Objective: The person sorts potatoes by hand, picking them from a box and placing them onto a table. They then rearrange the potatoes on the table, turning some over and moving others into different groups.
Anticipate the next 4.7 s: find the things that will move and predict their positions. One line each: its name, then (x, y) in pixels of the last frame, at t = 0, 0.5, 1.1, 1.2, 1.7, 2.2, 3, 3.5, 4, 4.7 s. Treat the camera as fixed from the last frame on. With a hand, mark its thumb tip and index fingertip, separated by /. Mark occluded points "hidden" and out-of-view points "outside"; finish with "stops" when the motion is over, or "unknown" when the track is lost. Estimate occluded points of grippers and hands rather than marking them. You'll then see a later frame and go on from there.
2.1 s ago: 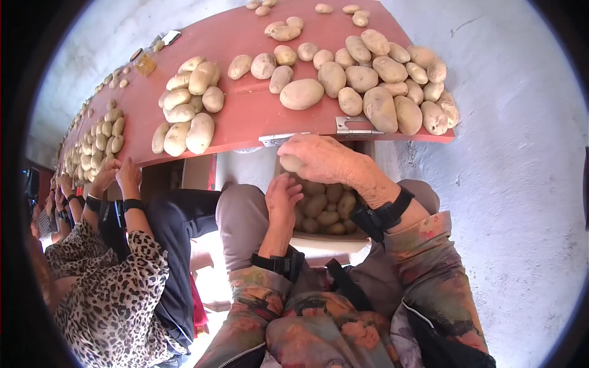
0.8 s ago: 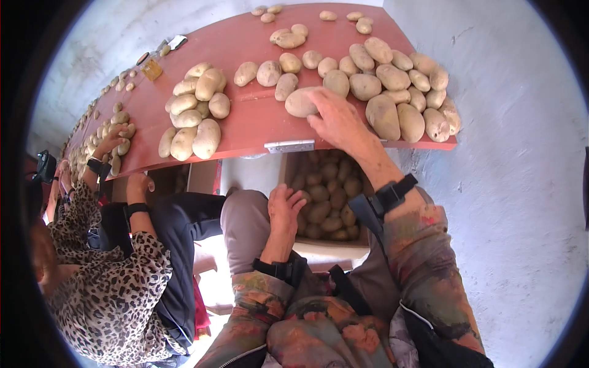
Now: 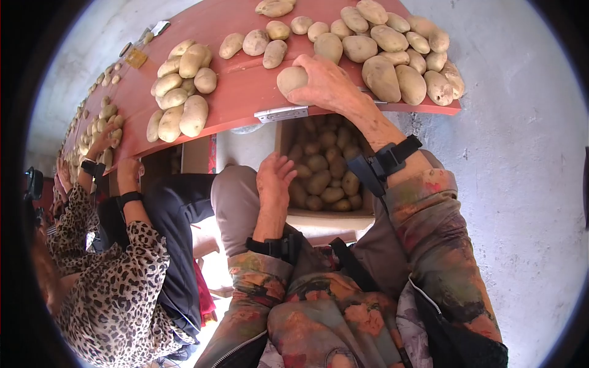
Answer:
large oval potato: (293, 81) (301, 158) hidden hidden hidden hidden hidden hidden hidden hidden
narrow oblong potato: (274, 53) (274, 53) (274, 53) (274, 53) (274, 53) (274, 53) (292, 87) (307, 119) hidden hidden
left hand: (272, 156)/(277, 153) (268, 154)/(278, 152) (278, 153)/(285, 151) (282, 153)/(289, 151) (289, 153)/(293, 146) (281, 71)/(277, 60) (292, 82)/(288, 60) (312, 125)/(305, 101) (287, 82)/(279, 69) (268, 62)/(268, 42)
right hand: (299, 94)/(304, 69) (312, 168)/(302, 148) (363, 71)/(366, 60) (374, 72)/(378, 61) (352, 78)/(355, 67) (333, 99)/(337, 87) (340, 103)/(343, 94) (342, 101)/(341, 94) (343, 107)/(345, 96) (346, 107)/(348, 100)

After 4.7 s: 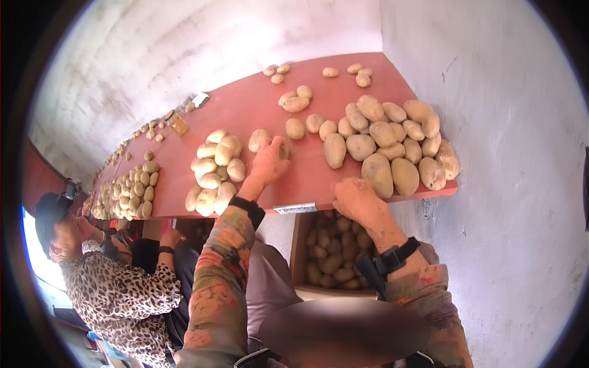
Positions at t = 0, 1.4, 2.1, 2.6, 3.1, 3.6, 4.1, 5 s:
pale oval potato: (259, 140) (264, 137) (279, 172) hidden hidden hidden hidden hidden
yellowish round potato: (295, 129) (295, 129) (295, 129) (295, 129) (295, 129) (297, 138) (309, 231) hidden
left hand: (283, 160)/(283, 143) (270, 145)/(260, 125) (284, 178)/(277, 162) (300, 221)/(298, 207) (304, 145)/(300, 124) (299, 148)/(299, 140) (307, 237)/(309, 220) (281, 159)/(285, 152)

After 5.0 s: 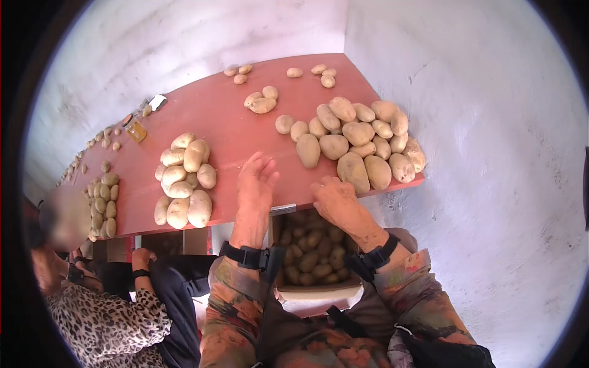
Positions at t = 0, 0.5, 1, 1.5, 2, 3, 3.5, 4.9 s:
medium oblong potato: (308, 150) (305, 145) (293, 207) hidden hidden hidden hidden hidden
small round potato: (284, 124) (284, 124) (284, 124) (284, 124) (284, 124) (288, 144) hidden hidden
light oblong potato: (342, 109) (342, 109) (342, 109) (342, 109) (342, 109) (342, 109) (342, 109) (306, 188)
left hand: (259, 160)/(260, 154) (246, 156)/(248, 148) (240, 155)/(240, 147) (244, 160)/(246, 152) (235, 157)/(236, 148) (229, 156)/(230, 148) (243, 162)/(245, 154) (253, 164)/(253, 156)
right hand: (318, 203)/(317, 192) (300, 156)/(296, 139) (297, 216)/(284, 195) (298, 185)/(297, 171) (287, 137)/(288, 108) (284, 140)/(280, 137) (305, 221)/(296, 213) (299, 177)/(304, 175)

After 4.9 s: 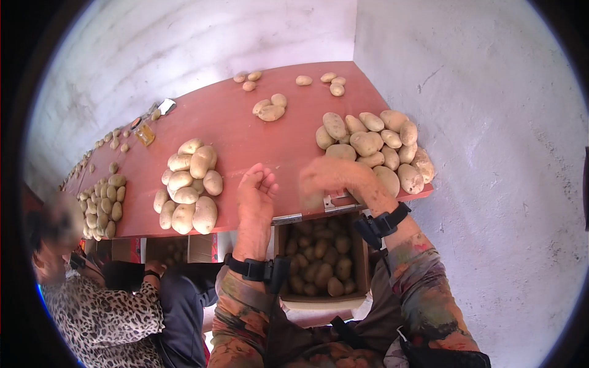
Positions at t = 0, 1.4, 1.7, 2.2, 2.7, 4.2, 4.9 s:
long dusty potato: (335, 126) (304, 134) (291, 146) (284, 157) (285, 158) (262, 150) (214, 161)
right hand: (305, 187)/(310, 185) (308, 136)/(305, 124) (297, 146)/(294, 138) (291, 175)/(285, 165) (287, 175)/(282, 162) (260, 170)/(259, 155) (240, 154)/(243, 152)

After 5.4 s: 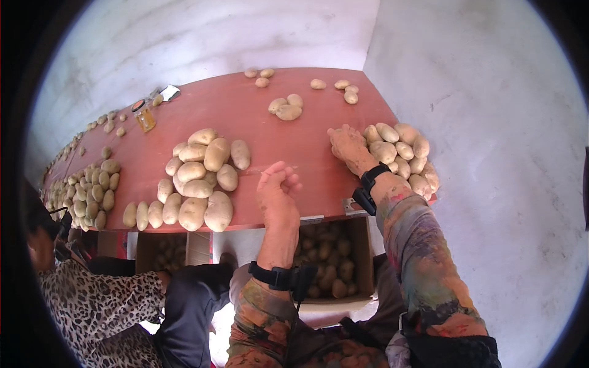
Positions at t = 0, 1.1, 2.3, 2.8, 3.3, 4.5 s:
smooth egg-shaped potato: (341, 141) (257, 147) stops
small slim potato: hidden (370, 134) (274, 145) stops
large round dusty potato: (360, 162) (360, 162) (360, 162) (332, 158) (291, 144) (294, 146)
small roundish potato: hidden (354, 141) (354, 141) (354, 141) (354, 141) (338, 140)
left hand: (281, 173)/(282, 165) (269, 171)/(270, 163) (274, 173)/(276, 163) (276, 172)/(277, 164) (275, 172)/(277, 164) (287, 171)/(289, 163)
right hand: (337, 140)/(335, 137) (362, 143)/(363, 134) (344, 144)/(346, 133) (327, 164)/(332, 146) (290, 150)/(293, 127) (334, 143)/(330, 137)

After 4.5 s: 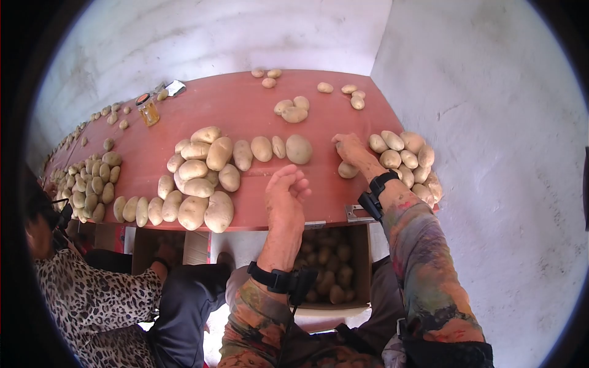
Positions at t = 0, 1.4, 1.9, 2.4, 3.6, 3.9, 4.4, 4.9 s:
small roundish potato: (344, 145) (329, 148) (329, 148) (329, 148) (329, 148) (329, 148) (329, 148) hidden
slender pale potato: (392, 140) (390, 138) (329, 112) (317, 129) (332, 125) stops
tan oblong potato: (412, 142) (412, 142) (412, 142) (412, 142) (410, 141) (408, 139) (355, 110) (310, 129)
right hand: (339, 148)/(335, 142) (388, 142)/(387, 130) (329, 111)/(330, 96) (308, 130)/(311, 124) (407, 141)/(414, 130) (406, 148)/(410, 131) (349, 113)/(356, 97) (310, 123)/(317, 115)

